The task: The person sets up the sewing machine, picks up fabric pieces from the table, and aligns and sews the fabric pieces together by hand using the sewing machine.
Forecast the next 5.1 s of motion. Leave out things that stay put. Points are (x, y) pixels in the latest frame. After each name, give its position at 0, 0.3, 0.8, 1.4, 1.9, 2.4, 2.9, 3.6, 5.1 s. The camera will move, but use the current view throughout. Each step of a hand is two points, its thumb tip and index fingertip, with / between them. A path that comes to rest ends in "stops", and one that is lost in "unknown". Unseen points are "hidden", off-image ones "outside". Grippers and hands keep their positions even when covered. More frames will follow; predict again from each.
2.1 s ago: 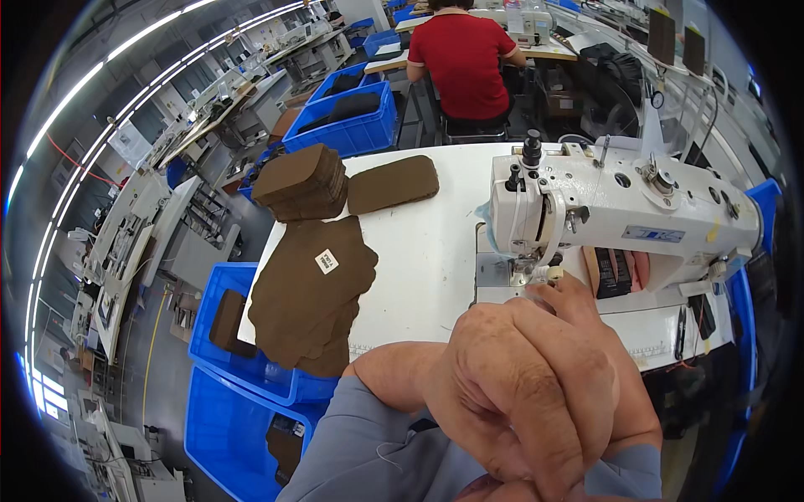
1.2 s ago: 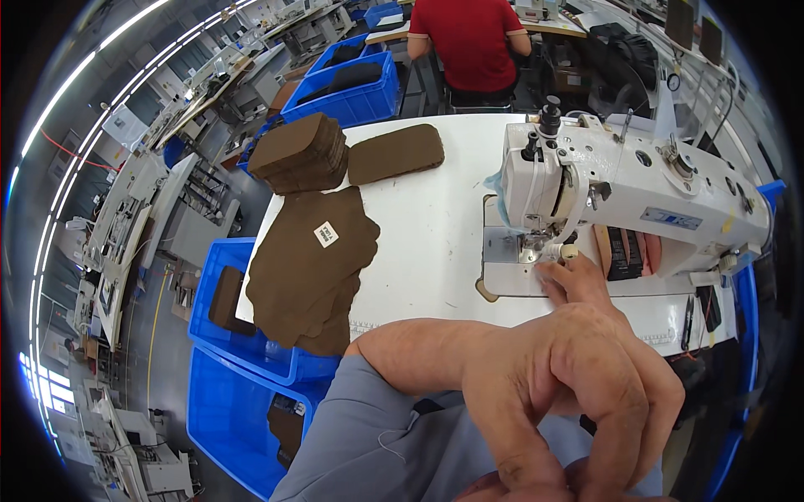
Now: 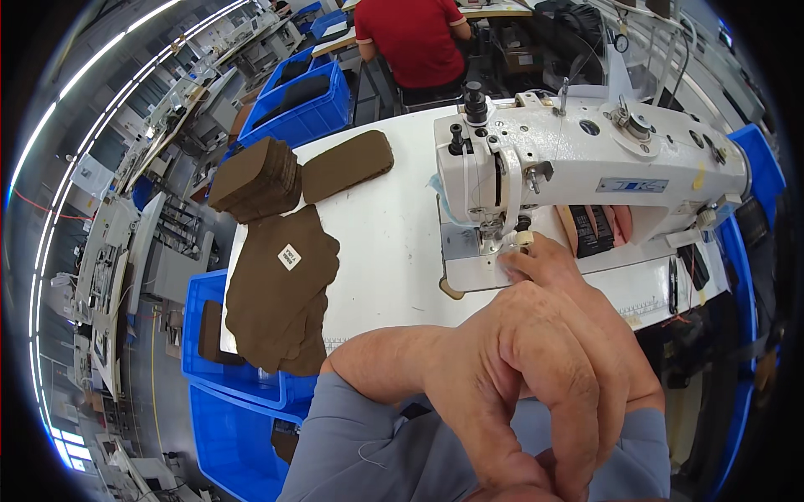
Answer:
left hand: outside/(546, 492) outside/(554, 485) (521, 175)/(568, 168) (533, 221)/(561, 238) (455, 496)/(514, 429) (505, 458)/(524, 440) outside/(558, 433) (640, 354)/(578, 382) (393, 244)/(384, 267)

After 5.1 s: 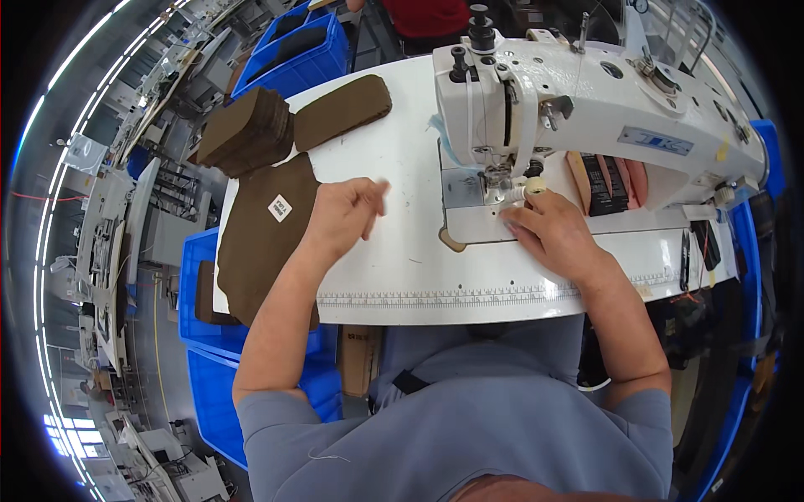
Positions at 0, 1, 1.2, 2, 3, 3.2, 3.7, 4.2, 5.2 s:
brown rounded rectangular fabric piece: (342, 110) (349, 111) (402, 187) (442, 262) stops
left hand: (389, 190)/(379, 216) (342, 119)/(342, 119) (395, 217)/(397, 209) (304, 234)/(293, 228) (336, 225)/(328, 223) (446, 231)/(432, 241) (503, 213)/(508, 203) (494, 210)/(498, 203) (465, 204)/(461, 200)
right hand: (518, 229)/(514, 218) (512, 231)/(510, 220) (516, 229)/(512, 220) (506, 259)/(500, 229) (514, 210)/(522, 205) (499, 195)/(511, 189) (519, 212)/(518, 209) (519, 203)/(521, 204) (492, 199)/(492, 195)

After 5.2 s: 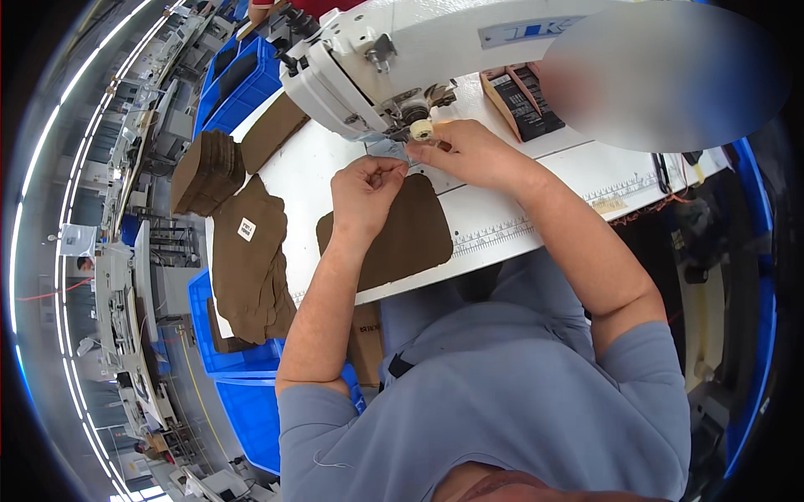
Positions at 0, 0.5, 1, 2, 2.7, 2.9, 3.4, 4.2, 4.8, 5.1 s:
left hand: (399, 171)/(397, 169) (395, 158)/(389, 157) (389, 147)/(384, 140) (389, 150)/(385, 145) (391, 145)/(387, 138) (391, 145)/(386, 140) (392, 141)/(388, 133) (389, 146)/(385, 138) (426, 171)/(426, 163) (431, 171)/(430, 162)
right hand: (415, 158)/(421, 154) (424, 154)/(428, 153) (424, 148)/(433, 143) (422, 152)/(429, 149) (423, 150)/(429, 144) (422, 146)/(425, 141) (408, 138)/(405, 127) (429, 153)/(428, 144) (450, 164)/(450, 166) (450, 168)/(451, 169)

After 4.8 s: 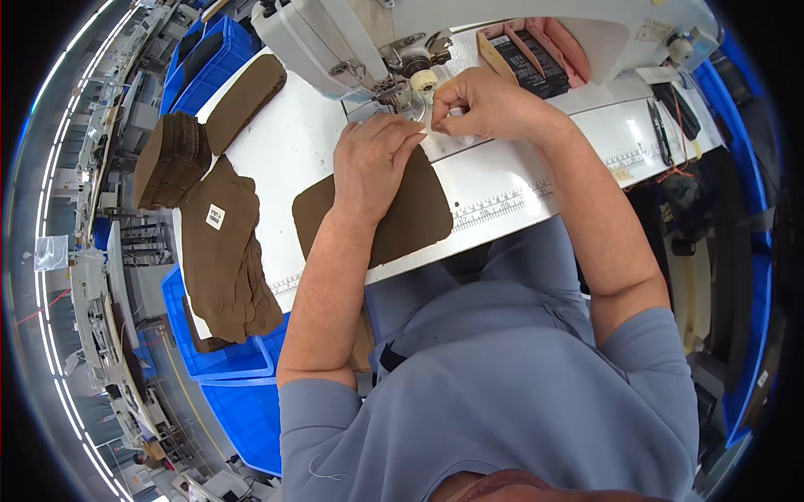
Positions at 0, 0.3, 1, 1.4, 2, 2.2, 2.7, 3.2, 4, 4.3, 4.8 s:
left hand: (415, 137)/(416, 127) (421, 136)/(420, 126) (416, 135)/(413, 128) (411, 130)/(412, 123) (398, 112)/(390, 109) (395, 111)/(387, 106) (392, 109)/(385, 105) (395, 108)/(388, 105) (395, 109)/(388, 105) (391, 112)/(385, 108) (398, 117)/(398, 113)
right hand: (443, 129)/(442, 131) (442, 132)/(443, 133) (438, 124)/(438, 120) (420, 118)/(425, 114) (425, 107)/(440, 101) (425, 107)/(441, 102) (426, 106)/(443, 100) (428, 106)/(443, 98) (427, 107)/(446, 102) (429, 108)/(445, 106) (452, 113)/(456, 110)

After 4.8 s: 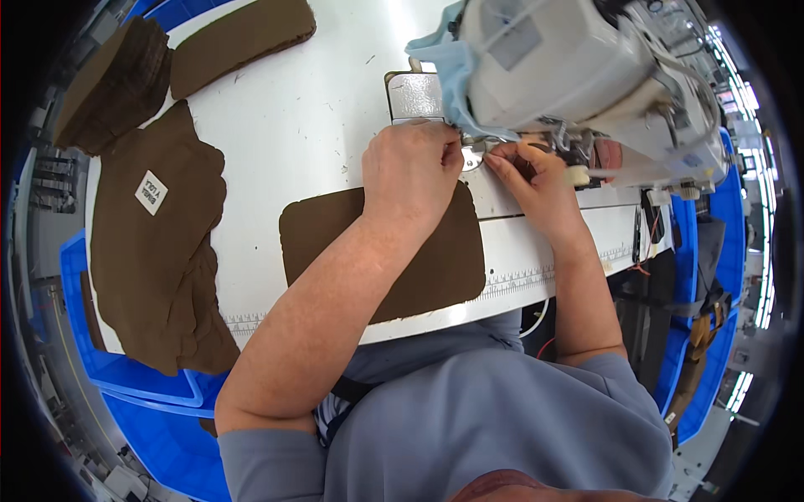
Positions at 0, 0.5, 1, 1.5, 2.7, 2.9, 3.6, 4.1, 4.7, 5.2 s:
left hand: (446, 148)/(447, 143) (449, 153)/(447, 153) (451, 151)/(450, 147) (450, 154)/(448, 151) (449, 154)/(450, 150) (449, 154)/(450, 151) (445, 154)/(444, 149) (448, 156)/(444, 151) (445, 162)/(434, 164) (416, 132)/(406, 123)
right hand: (493, 164)/(491, 159) (501, 169)/(499, 160) (498, 168)/(495, 158) (498, 167)/(496, 159) (497, 167)/(496, 160) (498, 168)/(496, 161) (493, 173)/(493, 163) (495, 173)/(494, 161) (490, 179)/(490, 159) (461, 163)/(466, 156)

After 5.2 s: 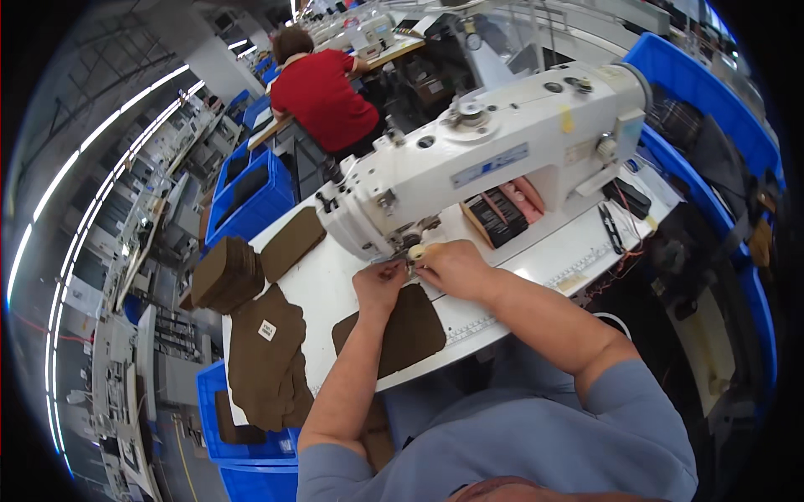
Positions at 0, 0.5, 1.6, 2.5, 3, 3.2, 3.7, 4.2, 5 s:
left hand: (401, 267)/(396, 263) (394, 289)/(389, 278) (423, 445)/(419, 451) (392, 425)/(384, 428) (404, 307)/(390, 312) (359, 282)/(347, 299) (137, 284)/(166, 274) (307, 293)/(325, 291) (433, 288)/(434, 286)
right hand: (419, 274)/(425, 269) (413, 277)/(416, 274) (408, 266)/(410, 251) (431, 273)/(434, 272) (434, 295)/(439, 295) (433, 285)/(440, 286) (440, 269)/(447, 266) (429, 280)/(440, 279) (440, 282)/(434, 269)

